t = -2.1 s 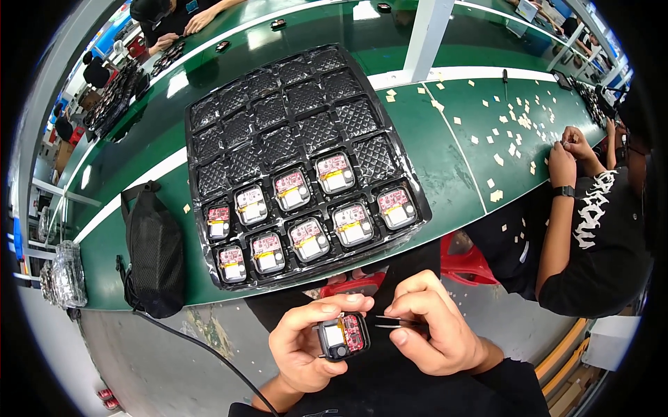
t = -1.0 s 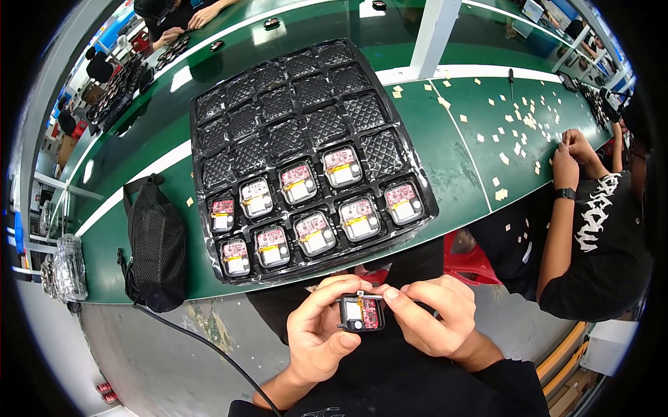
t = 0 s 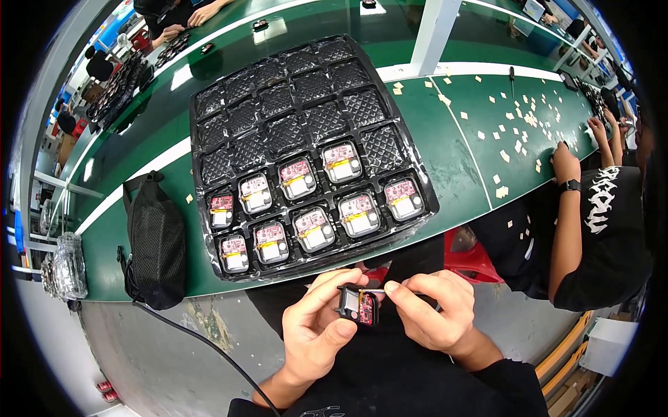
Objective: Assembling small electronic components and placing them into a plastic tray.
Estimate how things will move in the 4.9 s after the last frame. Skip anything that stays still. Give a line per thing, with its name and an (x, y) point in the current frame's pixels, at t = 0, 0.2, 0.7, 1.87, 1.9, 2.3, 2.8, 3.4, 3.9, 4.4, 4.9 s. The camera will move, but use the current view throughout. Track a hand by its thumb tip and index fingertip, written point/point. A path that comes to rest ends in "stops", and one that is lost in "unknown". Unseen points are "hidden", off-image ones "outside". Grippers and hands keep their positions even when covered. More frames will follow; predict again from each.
metal tweezers: (376, 291) (377, 290) (375, 289) hidden hidden (430, 197) (465, 175) (464, 178) (465, 178) (441, 236) (440, 244)
small black module with red circuit board: (359, 304) (360, 304) (362, 303) (386, 161) (387, 160) (384, 147) stops
small black module with red circuit board: hidden hidden hidden (465, 162) (465, 162) (465, 162) (461, 164) (459, 166) (458, 164) (444, 192) (444, 197)
left hand: (352, 327)/(353, 269) (355, 326)/(352, 268) (365, 328)/(354, 267) (394, 179)/(386, 156) (393, 178)/(385, 158) (421, 205)/(391, 157) (380, 193)/(397, 146) (366, 177)/(384, 162) (361, 178)/(386, 157) (365, 176)/(395, 155) (367, 180)/(395, 159)
right hand: (400, 299)/(390, 284) (399, 302)/(390, 283) (398, 304)/(386, 285) (427, 199)/(429, 187) (427, 199)/(428, 187) (437, 201)/(437, 190) (457, 173)/(467, 163) (456, 174)/(467, 165) (456, 175)/(466, 165) (432, 218)/(433, 187) (430, 222)/(432, 194)

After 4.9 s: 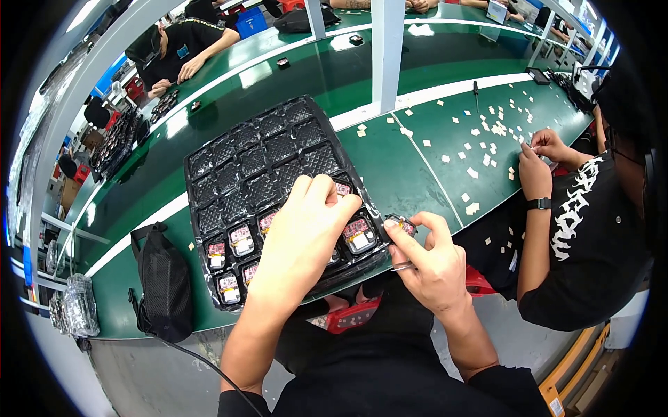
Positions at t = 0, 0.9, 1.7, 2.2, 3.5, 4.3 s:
metal tweezers: (404, 267) (406, 271) (386, 294) (354, 303) stops
small black module with red circuit board: (400, 226) (400, 231) (336, 305) (321, 312) stops
left hand: (329, 221)/(350, 200) (342, 212)/(347, 198) (336, 332)/(331, 276) (331, 346)/(319, 287) (336, 344)/(319, 287) (337, 343)/(318, 287)
right hand: (394, 249)/(390, 225) (396, 251)/(394, 227) (364, 348)/(381, 280) (370, 306)/(362, 295) stops

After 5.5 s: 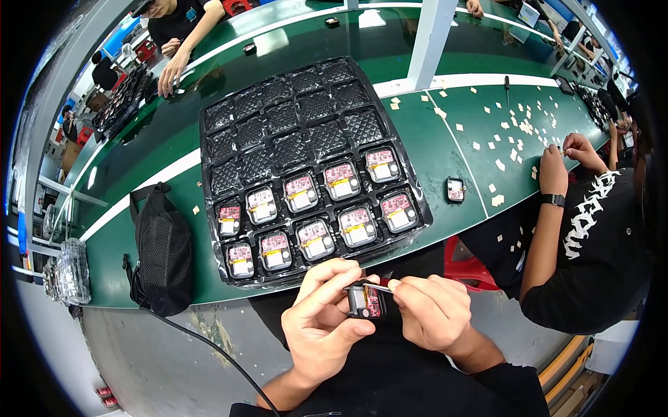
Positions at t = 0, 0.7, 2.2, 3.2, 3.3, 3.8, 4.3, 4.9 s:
metal tweezers: (381, 288) (375, 290) (454, 208) (407, 304) (396, 300) (385, 291) (385, 291) (413, 273)
small black module with red circuit board: (365, 300) (358, 306) (221, 180) stops
small black module with red circuit board: (455, 190) (455, 190) (451, 196) (368, 305) (366, 307) (369, 308) (367, 307) (329, 308)
left hand: (376, 329)/(353, 266) (366, 335)/(345, 270) (231, 191)/(214, 178) (384, 342)/(368, 275) (381, 342)/(362, 276) (385, 339)/(367, 277) (385, 338)/(364, 277) (351, 343)/(318, 276)
right hand: (401, 293)/(394, 280) (399, 293)/(393, 280) (448, 209)/(455, 201) (384, 329)/(408, 287) (387, 312)/(402, 285) (398, 295)/(398, 285) (394, 297)/(397, 283) (415, 274)/(421, 263)

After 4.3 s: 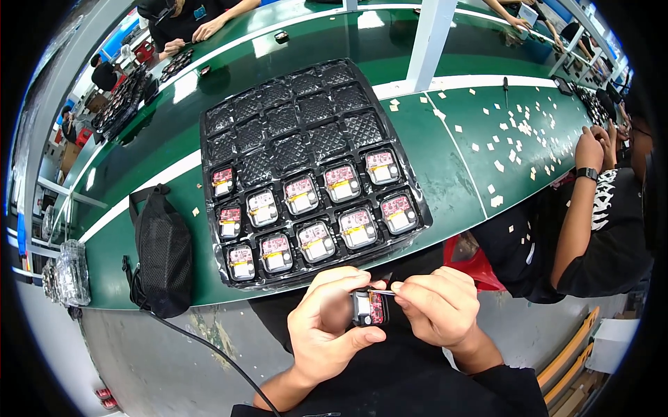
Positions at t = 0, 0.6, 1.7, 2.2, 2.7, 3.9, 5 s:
metal tweezers: (385, 292) (413, 274) (433, 188) (429, 181) (429, 181) (422, 185) (429, 189)
small black module with red circuit board: (368, 308) (331, 309) (252, 166) stops
left hand: (386, 339)/(365, 278) (352, 343)/(319, 277) (232, 209)/(208, 177) (287, 230)/(258, 181) (290, 226)/(258, 180) (200, 255)/(195, 247) (204, 258)/(202, 252)
right hand: (394, 298)/(397, 284) (415, 275)/(421, 264) (436, 193)/(433, 190) (435, 188)/(431, 187) (435, 187)/(432, 187) (428, 196)/(426, 187) (432, 202)/(430, 191)

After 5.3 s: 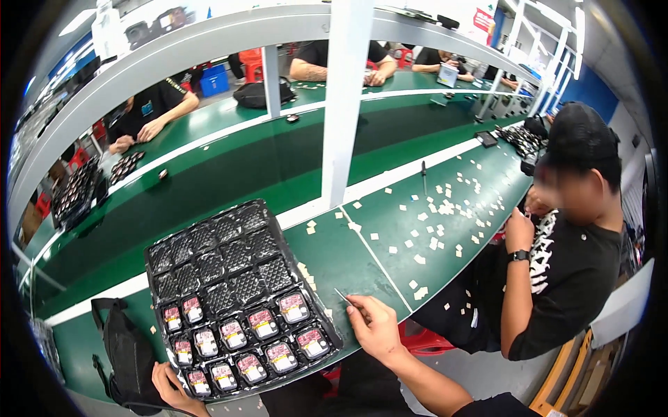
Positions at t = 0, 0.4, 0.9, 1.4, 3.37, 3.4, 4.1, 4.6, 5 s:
metal tweezers: (343, 298) (348, 296) (341, 294) (339, 294) outside outside (292, 400) (298, 400) (297, 396)
small black module with red circuit board: hidden hidden hidden hidden outside outside (268, 409) (274, 409) (278, 409)
left hand: (170, 365)/(165, 362) (167, 357)/(167, 352) (176, 351)/(174, 347) (180, 351)/(177, 347) outside/(277, 388) outside/(277, 392) outside/(256, 390) outside/(265, 391) outside/(269, 389)
right hand: (353, 307)/(352, 297) (353, 305)/(355, 295) (346, 305)/(348, 295) (347, 308)/(349, 298) outside/(301, 414) outside/(301, 413) (312, 400)/(297, 393) (314, 400)/(301, 392) (316, 395)/(303, 388)

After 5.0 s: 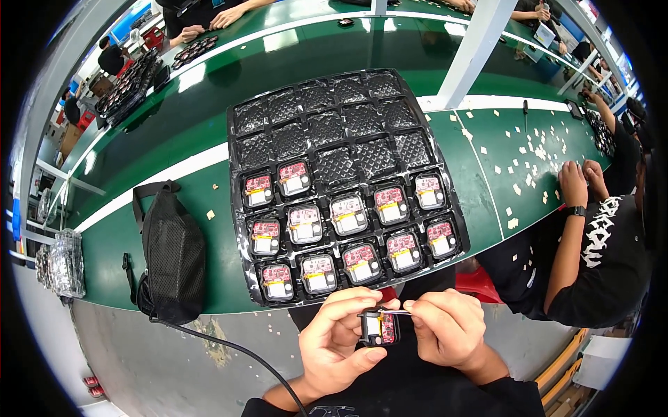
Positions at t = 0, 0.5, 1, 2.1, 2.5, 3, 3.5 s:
metal tweezers: (395, 312) (397, 313) (438, 298) (456, 208) (456, 209) (442, 210) (440, 212)
small black module with red circuit board: (380, 327) (381, 330) (366, 342) (335, 168) stops
left hand: (387, 354)/(372, 299) (387, 356)/(371, 301) (380, 369)/(351, 315) (345, 225)/(338, 179) (188, 232)/(172, 208) (212, 251)/(219, 242) (214, 251)/(221, 241)
right hand: (412, 312)/(409, 300) (413, 313)/(409, 302) (441, 294)/(445, 283) (460, 217)/(459, 212) (460, 218)/(460, 211) (450, 221)/(451, 212) (446, 221)/(447, 212)

